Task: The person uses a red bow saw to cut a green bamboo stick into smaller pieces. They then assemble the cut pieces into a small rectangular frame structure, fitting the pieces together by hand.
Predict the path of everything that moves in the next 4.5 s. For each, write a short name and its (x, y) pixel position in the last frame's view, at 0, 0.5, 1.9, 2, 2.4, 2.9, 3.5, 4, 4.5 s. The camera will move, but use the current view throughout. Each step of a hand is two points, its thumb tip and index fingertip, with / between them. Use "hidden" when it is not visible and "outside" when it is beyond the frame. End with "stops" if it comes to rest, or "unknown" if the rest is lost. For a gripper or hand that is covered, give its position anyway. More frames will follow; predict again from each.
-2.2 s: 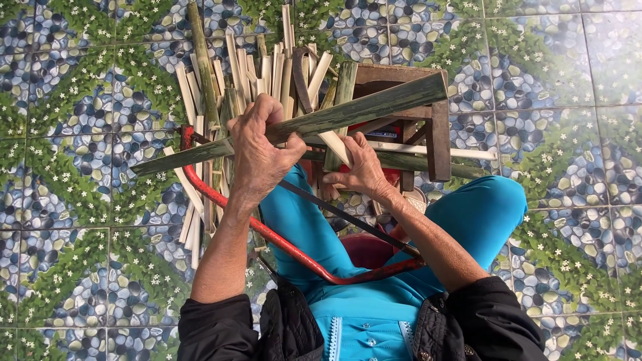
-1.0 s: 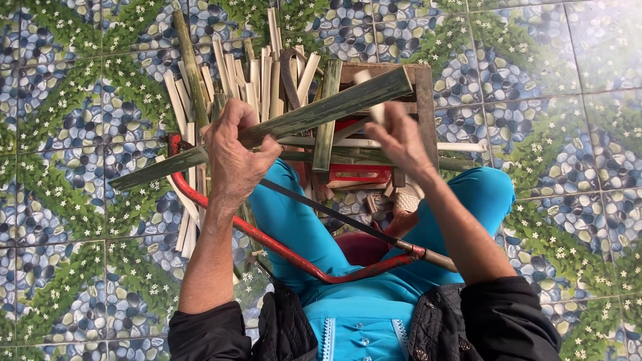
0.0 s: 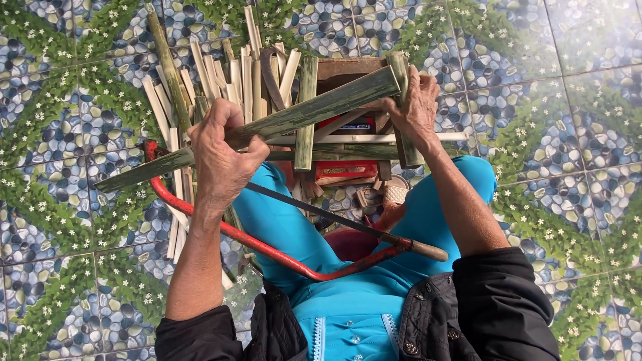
long green bamboo strip: (251, 132) (260, 132) (256, 122) (256, 122) (259, 123) (242, 109) (258, 39) outside (374, 2)
left hand: (257, 141)/(239, 133) (267, 139)/(250, 131) (277, 128)/(261, 115) (277, 128)/(261, 114) (284, 129)/(269, 114) (288, 106)/(279, 94) (334, 55)/(325, 31) (310, 70)/(301, 64) (319, 65)/(315, 61)
right hand: (389, 100)/(409, 69) (395, 106)/(412, 73) (396, 110)/(410, 88) (397, 110)/(411, 88) (394, 118)/(408, 97) (431, 72)/(434, 52) (377, 70)/(370, 43) (432, 65)/(436, 36) (437, 85)/(449, 57)

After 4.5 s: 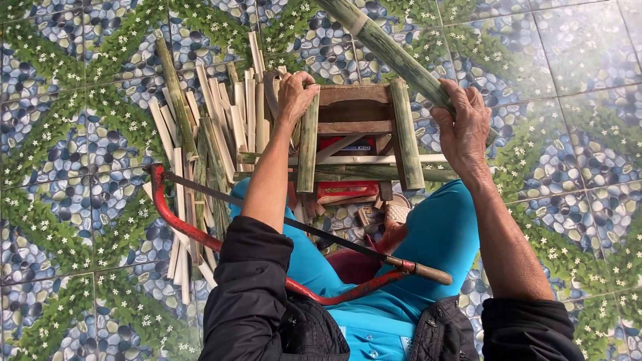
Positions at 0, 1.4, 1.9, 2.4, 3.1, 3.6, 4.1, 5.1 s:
long green bamboo strip: (369, 32) (353, 61) (345, 64) (310, 89) (252, 106) (257, 111) (265, 108) (267, 108)
left hand: (317, 87)/(314, 84) (319, 146)/(308, 142) (318, 144)/(307, 141) (335, 104)/(327, 66) (308, 90)/(298, 93) (305, 97)/(301, 93) (310, 97)/(307, 105) (315, 107)/(301, 109)
right hand: (431, 109)/(442, 83) (415, 127)/(425, 105) (412, 128)/(421, 107) (406, 118)/(399, 97) (418, 94)/(428, 75) (391, 126)/(404, 109) (404, 107)/(418, 87) (406, 102)/(407, 93)

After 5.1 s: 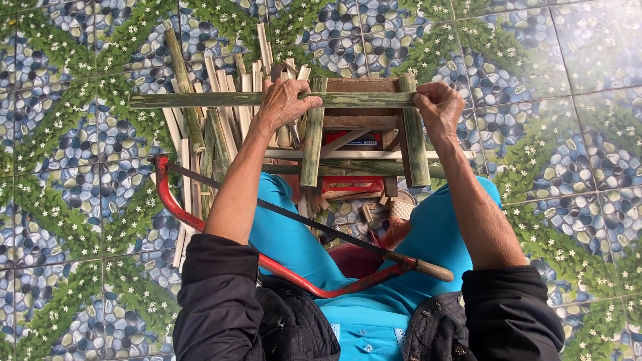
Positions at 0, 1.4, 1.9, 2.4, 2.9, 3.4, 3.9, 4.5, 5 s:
long green bamboo strip: (275, 99) (280, 119) (276, 87) (272, 83) (270, 81) (260, 81) stops
left hand: (323, 100)/(308, 101) (322, 121)/(304, 114) (327, 83)/(305, 82) (323, 79)/(307, 80) (320, 77)/(306, 80) (315, 78)/(301, 79) stops
right hand: (415, 97)/(416, 88) (418, 121)/(417, 110) (416, 79)/(416, 67) (412, 80)/(408, 68) (409, 80)/(404, 68) (413, 85)/(400, 69) stops

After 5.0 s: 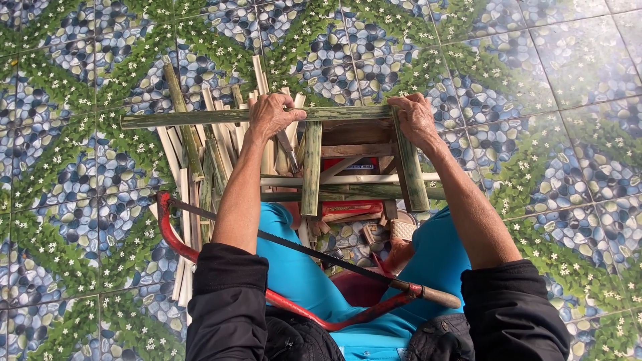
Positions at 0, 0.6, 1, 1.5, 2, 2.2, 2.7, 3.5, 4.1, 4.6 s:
right hand: (402, 113)/(389, 101) (400, 112)/(390, 101) (393, 116)/(390, 102) (328, 125)/(325, 103) (324, 125)/(321, 106) (324, 125)/(323, 107) (326, 124)/(323, 106) (324, 124)/(322, 104) (323, 118)/(321, 105) (321, 112)/(320, 106)

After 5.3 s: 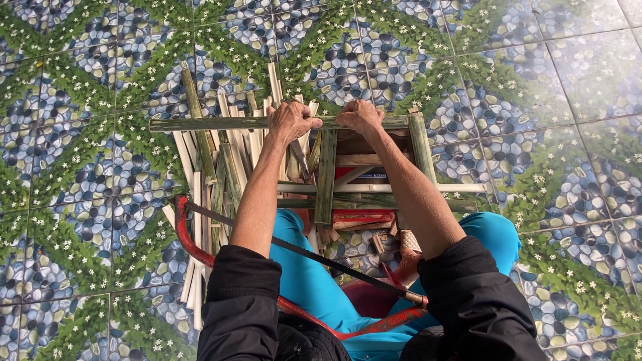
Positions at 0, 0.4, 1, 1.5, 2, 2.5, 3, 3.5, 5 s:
long green bamboo strip: (280, 123) (280, 124) (281, 123) (281, 124) (281, 124) (281, 125) (282, 125) (281, 125) (249, 108)
left hand: (323, 123)/(311, 124) (322, 122)/(311, 125) (323, 123)/(312, 126) (324, 123)/(313, 126) (323, 123)/(312, 126) (324, 124)/(312, 126) (324, 124)/(312, 126) (325, 123)/(312, 124) (312, 152)/(299, 132)
right hand: (343, 124)/(337, 120) (345, 107)/(347, 109) (343, 112)/(351, 119) (344, 101)/(350, 113) (341, 103)/(347, 111) (337, 104)/(344, 110) (334, 106)/(340, 109) (333, 110)/(339, 110) (387, 130)/(383, 131)

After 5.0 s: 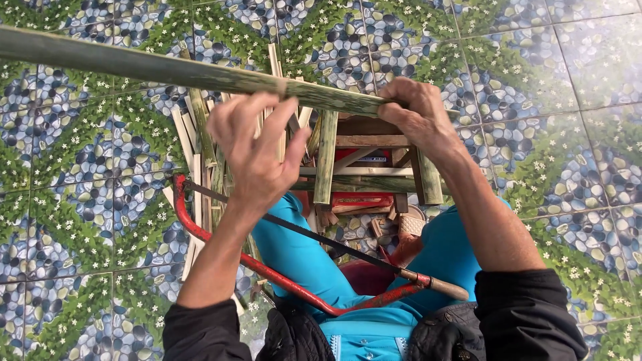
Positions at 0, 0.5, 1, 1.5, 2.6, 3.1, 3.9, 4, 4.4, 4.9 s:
long green bamboo strip: (246, 82) (252, 93) (293, 72) (299, 71) (343, 83) (358, 79) (388, 89) (388, 89) (390, 92) (393, 94)
left hand: (308, 127)/(296, 105) (339, 189)/(331, 170) (345, 170)/(331, 146) (343, 171)/(327, 150) (336, 180)/(329, 159) (338, 182)/(332, 162) (335, 189)/(338, 173) stops
right hand: (386, 109)/(382, 109) (365, 157)/(364, 155) (338, 164)/(337, 155) (339, 166)/(337, 157) (337, 179)/(338, 168) (339, 183)/(342, 167) (344, 191)/(345, 175) (344, 190)/(347, 176) (342, 191)/(346, 179) (342, 191)/(345, 182)

